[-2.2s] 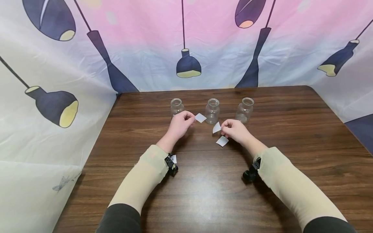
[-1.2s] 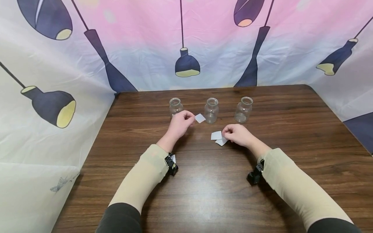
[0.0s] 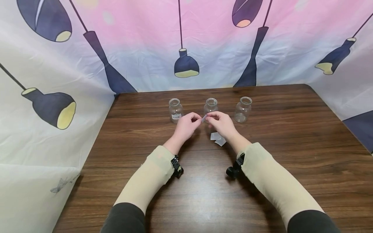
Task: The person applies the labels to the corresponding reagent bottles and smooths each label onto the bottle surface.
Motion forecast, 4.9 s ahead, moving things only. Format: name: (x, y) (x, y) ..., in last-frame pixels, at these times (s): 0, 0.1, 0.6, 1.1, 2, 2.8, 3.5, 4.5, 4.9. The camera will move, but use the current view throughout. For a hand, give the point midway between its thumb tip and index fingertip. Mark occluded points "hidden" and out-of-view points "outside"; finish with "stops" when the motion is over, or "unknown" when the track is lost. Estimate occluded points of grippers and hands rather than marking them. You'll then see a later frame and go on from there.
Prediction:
right hand: (202, 117) (202, 116) (204, 116) (208, 118) (211, 118) (211, 118) (212, 118) stops

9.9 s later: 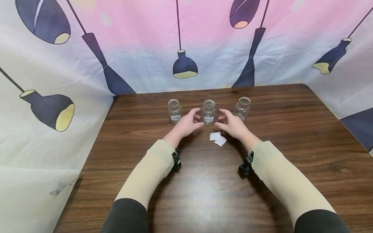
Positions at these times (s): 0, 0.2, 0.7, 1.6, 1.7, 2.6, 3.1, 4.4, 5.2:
white label with handwriting: hidden hidden (169, 161) (169, 161) (169, 161) (169, 161) (169, 161) (173, 143) (186, 132)
left hand: (197, 116) (196, 118) (189, 122) (179, 137) (177, 138) (168, 149) (169, 149) (171, 144) (185, 130)
right hand: (213, 116) (213, 118) (213, 121) (209, 124) stops

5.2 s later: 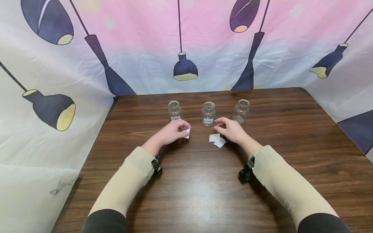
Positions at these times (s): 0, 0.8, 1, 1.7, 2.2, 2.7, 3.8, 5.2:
white label with handwriting: (186, 133) (197, 131) (199, 132) (204, 131) (208, 130) (208, 129) (208, 129) (210, 124)
left hand: (185, 131) (195, 128) (197, 128) (203, 128) (203, 126) stops
right hand: (210, 125) (202, 127) (203, 126) (202, 126) (207, 125) stops

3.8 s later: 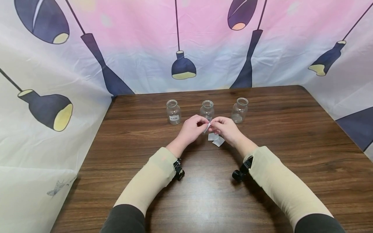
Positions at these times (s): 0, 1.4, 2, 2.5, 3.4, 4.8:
white label with handwriting: (207, 128) (209, 123) (208, 123) (207, 124) (208, 122) (202, 122)
left hand: (204, 124) (204, 124) (204, 124) (203, 124) (197, 123) (192, 122)
right hand: (206, 124) (205, 125) (204, 125) (204, 125) (211, 125) (215, 134)

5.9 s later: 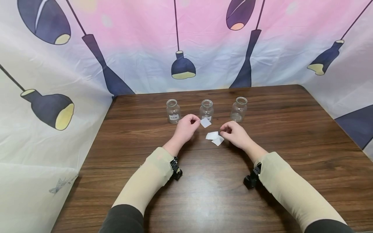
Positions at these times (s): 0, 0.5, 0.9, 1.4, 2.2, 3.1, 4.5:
white label with handwriting: (205, 122) (210, 122) (213, 122) (218, 121) (223, 123) (235, 119) (241, 117)
left hand: (195, 122) (201, 122) (207, 123) (214, 123) (213, 123) (227, 122) (236, 123)
right hand: (217, 132) (212, 124) (212, 121) (215, 119) (223, 120) (235, 117) (242, 115)

